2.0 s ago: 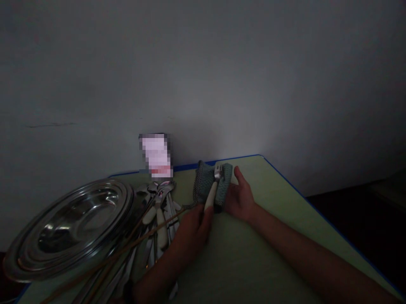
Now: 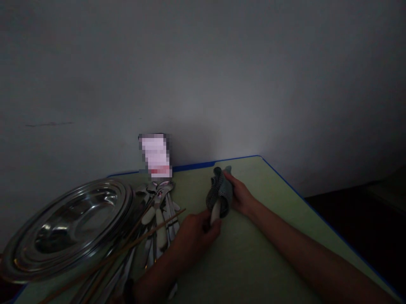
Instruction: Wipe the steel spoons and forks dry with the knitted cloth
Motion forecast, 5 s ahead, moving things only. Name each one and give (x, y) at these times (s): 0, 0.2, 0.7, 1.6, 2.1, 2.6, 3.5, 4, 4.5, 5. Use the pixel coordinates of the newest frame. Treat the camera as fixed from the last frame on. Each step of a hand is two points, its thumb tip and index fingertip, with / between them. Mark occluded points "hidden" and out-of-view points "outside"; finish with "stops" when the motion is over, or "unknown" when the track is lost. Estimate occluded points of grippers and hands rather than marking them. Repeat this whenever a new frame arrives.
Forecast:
gray-green knitted cloth: (219, 191) (218, 187) (223, 182) (213, 181) (211, 188) (212, 199) (180, 166) (194, 229) (214, 247) (235, 224)
white-handled steel fork: (218, 203) (215, 200) (219, 196) (207, 185) (212, 187) (203, 192) (149, 182) (165, 192) (166, 226) (188, 207)
left hand: (219, 221)/(216, 231) (216, 215)/(215, 227) (216, 212)/(214, 227) (209, 203)/(208, 218) (213, 208)/(211, 224) (187, 176)/(184, 197) (117, 139)/(116, 184) (154, 147)/(143, 186) (154, 227)/(148, 246) (159, 225)/(156, 227)
right hand: (221, 172)/(217, 177) (220, 176)/(217, 177) (230, 166)/(218, 171) (225, 170)/(217, 172) (216, 182)/(212, 185) (206, 192)/(202, 197) (173, 159)/(160, 152) (160, 209)/(166, 202) (155, 250)/(180, 235) (196, 214)/(210, 210)

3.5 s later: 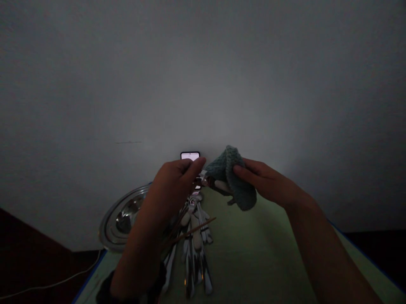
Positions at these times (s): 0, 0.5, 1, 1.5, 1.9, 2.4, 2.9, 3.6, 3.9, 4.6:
gray-green knitted cloth: (233, 176) (241, 216) (254, 229) (267, 219) (272, 214) (272, 218) stops
white-handled steel fork: (217, 183) (224, 191) (223, 212) (233, 204) (233, 194) (234, 197) (234, 198) (234, 204) (234, 201) (232, 199)
left hand: (205, 159)/(200, 182) (220, 164)/(212, 185) (220, 209)/(214, 221) (218, 211)/(212, 214) (226, 201)/(227, 188) (225, 202)/(227, 197) (223, 205)/(229, 196) (229, 213)/(235, 204) (229, 207)/(234, 201) (229, 206)/(217, 207)
right hand: (233, 172)/(218, 166) (222, 200)/(221, 198) (222, 222)/(227, 223) (240, 208)/(246, 210) (242, 199)/(242, 203) (244, 203)/(241, 207) (244, 204)/(239, 207) (243, 209)/(244, 211) (243, 208)/(243, 209) (239, 209)/(239, 206)

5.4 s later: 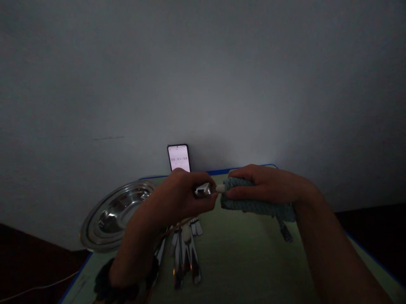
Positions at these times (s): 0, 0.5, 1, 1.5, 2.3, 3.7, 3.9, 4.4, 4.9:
gray-green knitted cloth: (256, 204) (256, 207) (261, 203) (260, 207) (258, 208) (259, 201) (264, 198) (260, 205) (249, 215)
white-handled steel fork: (221, 188) (220, 191) (227, 184) (224, 188) (222, 189) (223, 187) (230, 181) (229, 197) (219, 199)
left hand: (213, 197)/(213, 197) (215, 199)/(214, 199) (211, 192)/(217, 174) (214, 197)/(220, 187) (215, 198)/(219, 190) (217, 194)/(218, 187) (206, 187)/(206, 177) (216, 201)/(213, 210) (223, 205)/(216, 216)
right hand: (227, 198)/(228, 199) (226, 198)/(232, 198) (233, 191)/(230, 199) (229, 195)/(228, 199) (226, 196)/(230, 201) (235, 191)/(232, 195) (241, 187)/(237, 189) (235, 199)/(241, 202) (223, 208)/(232, 209)

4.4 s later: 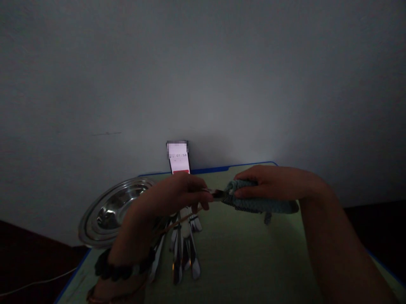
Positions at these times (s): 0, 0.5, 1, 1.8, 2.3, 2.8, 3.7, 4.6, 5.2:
gray-green knitted cloth: (259, 203) (247, 213) (255, 203) (251, 199) (239, 201) stops
white-handled steel fork: (227, 194) (217, 196) (222, 192) (202, 179) (216, 172) hidden hidden (282, 168) (282, 171)
left hand: (214, 198)/(211, 207) (221, 203)/(214, 214) (201, 196)/(194, 205) (196, 175)/(193, 180) (207, 161)/(204, 165) (233, 185)/(233, 188) (233, 187)/(233, 191) (235, 190)/(233, 194) (233, 192)/(232, 195)
right hand: (233, 196)/(239, 200) (221, 206)/(230, 206) (234, 198)/(235, 200) (227, 190)/(232, 194) (220, 180)/(218, 180) unknown

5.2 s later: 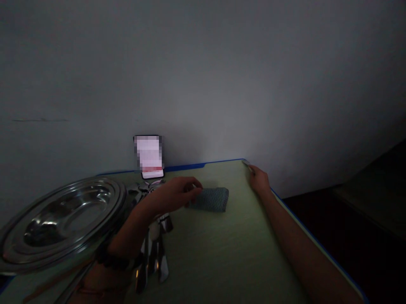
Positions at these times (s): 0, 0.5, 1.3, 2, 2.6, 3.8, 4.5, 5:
gray-green knitted cloth: (209, 199) (209, 199) (181, 210) (182, 201) (184, 199) (201, 179) (196, 183) (206, 176)
white-handled steel fork: (146, 231) (146, 231) (146, 231) (146, 231) (146, 231) (161, 198) (154, 191) (188, 193)
left hand: (202, 192)/(202, 194) (200, 193)/(201, 194) (152, 211)/(156, 209) (154, 211)/(152, 203) (156, 199)/(151, 203) (178, 199)/(172, 196) (153, 196)/(156, 188) (193, 186)/(200, 187)
right hand: (246, 171)/(247, 166) (250, 170)/(252, 166) (185, 212)/(179, 201) (187, 201)/(182, 193) (189, 200)/(183, 192) (207, 175)/(205, 176) (203, 181)/(202, 180) (217, 170)/(212, 171)

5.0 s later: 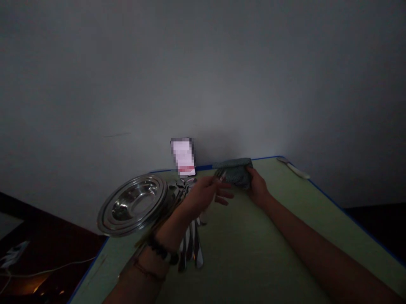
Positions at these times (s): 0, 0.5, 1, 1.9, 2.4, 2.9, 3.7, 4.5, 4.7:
gray-green knitted cloth: (233, 172) (231, 171) (232, 176) (231, 179) (221, 181) (226, 174) hidden (231, 178) (227, 179)
white-handled steel fork: (216, 187) (221, 206) (219, 207) (224, 199) (221, 191) (222, 190) (222, 191) (229, 191) (227, 189)
left hand: (221, 182)/(227, 183) (224, 194)/(226, 190) (224, 194)/(227, 191) (230, 196)/(235, 200) (225, 190)/(230, 198) (225, 192)/(229, 195) (225, 191)/(228, 200) (231, 198)/(232, 208) (231, 196)/(231, 204)
right hand: (246, 167)/(240, 167) (242, 167)/(240, 165) (241, 169)/(238, 169) (233, 170)/(229, 172) (228, 174)/(223, 179) (232, 168)/(226, 171) unknown

